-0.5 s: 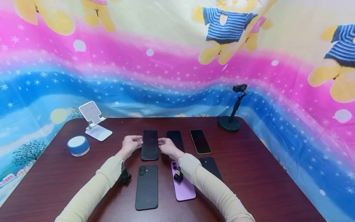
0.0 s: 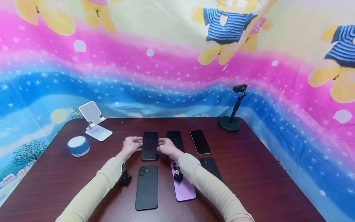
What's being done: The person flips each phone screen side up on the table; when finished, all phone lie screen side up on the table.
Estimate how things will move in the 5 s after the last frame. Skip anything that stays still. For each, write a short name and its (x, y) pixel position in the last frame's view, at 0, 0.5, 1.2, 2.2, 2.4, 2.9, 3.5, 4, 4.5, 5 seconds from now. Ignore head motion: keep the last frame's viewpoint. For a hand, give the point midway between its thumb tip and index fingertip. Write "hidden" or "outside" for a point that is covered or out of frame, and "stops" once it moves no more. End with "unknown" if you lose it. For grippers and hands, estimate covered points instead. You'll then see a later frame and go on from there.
left hand: (140, 140) (139, 141) (139, 141) (140, 141) (140, 141) (140, 142) (150, 134) (182, 144) (195, 158) (198, 160)

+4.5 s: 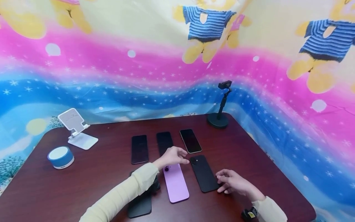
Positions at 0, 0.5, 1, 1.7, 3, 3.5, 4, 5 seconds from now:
left hand: (185, 158) (189, 159) (191, 159) (187, 155) (190, 158) (192, 156) (194, 155) (198, 154)
right hand: (213, 176) (213, 179) (212, 180) (212, 180) (207, 184) (206, 185) (205, 185) (201, 188)

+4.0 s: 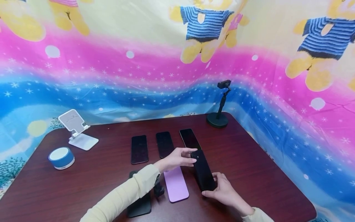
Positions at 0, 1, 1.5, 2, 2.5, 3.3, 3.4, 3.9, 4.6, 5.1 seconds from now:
left hand: (193, 155) (197, 153) (195, 154) (198, 155) (197, 154) (193, 160) (193, 159) (190, 160) (188, 164) (188, 163)
right hand: (204, 184) (201, 187) (202, 184) (202, 170) (202, 165) (211, 161) (211, 161) (210, 163) (208, 165) (206, 164)

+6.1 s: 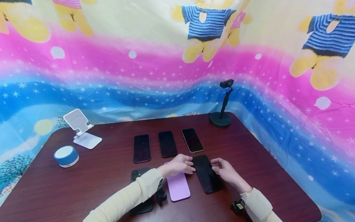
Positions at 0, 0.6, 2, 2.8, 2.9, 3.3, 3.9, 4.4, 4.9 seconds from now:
left hand: (190, 164) (189, 164) (165, 159) (165, 162) (165, 162) (166, 162) (167, 164) (170, 162) (171, 160)
right hand: (209, 165) (209, 165) (189, 190) (185, 190) (185, 190) (185, 189) (184, 189) (182, 188) (179, 189)

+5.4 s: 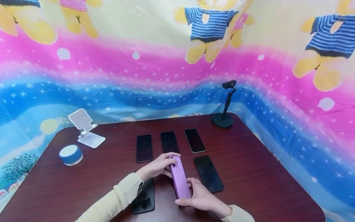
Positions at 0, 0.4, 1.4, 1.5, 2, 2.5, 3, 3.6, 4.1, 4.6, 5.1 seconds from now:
left hand: (176, 159) (178, 161) (176, 161) (175, 161) (173, 158) (174, 156) (176, 156) (174, 155) (170, 158) (168, 160) (165, 162)
right hand: (179, 190) (179, 191) (179, 192) (179, 191) (176, 189) (174, 181) (175, 172) (177, 169) (183, 166) (185, 167) (185, 169)

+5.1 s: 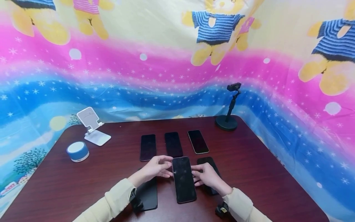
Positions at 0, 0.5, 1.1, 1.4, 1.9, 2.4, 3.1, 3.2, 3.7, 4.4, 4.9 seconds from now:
left hand: (169, 161) (167, 164) (167, 166) (166, 166) (167, 167) (166, 167) (161, 165) (158, 164) (142, 163) (143, 164) (143, 167)
right hand: (188, 169) (188, 172) (188, 174) (188, 174) (188, 174) (187, 174) (167, 191) (163, 198) (155, 204) stops

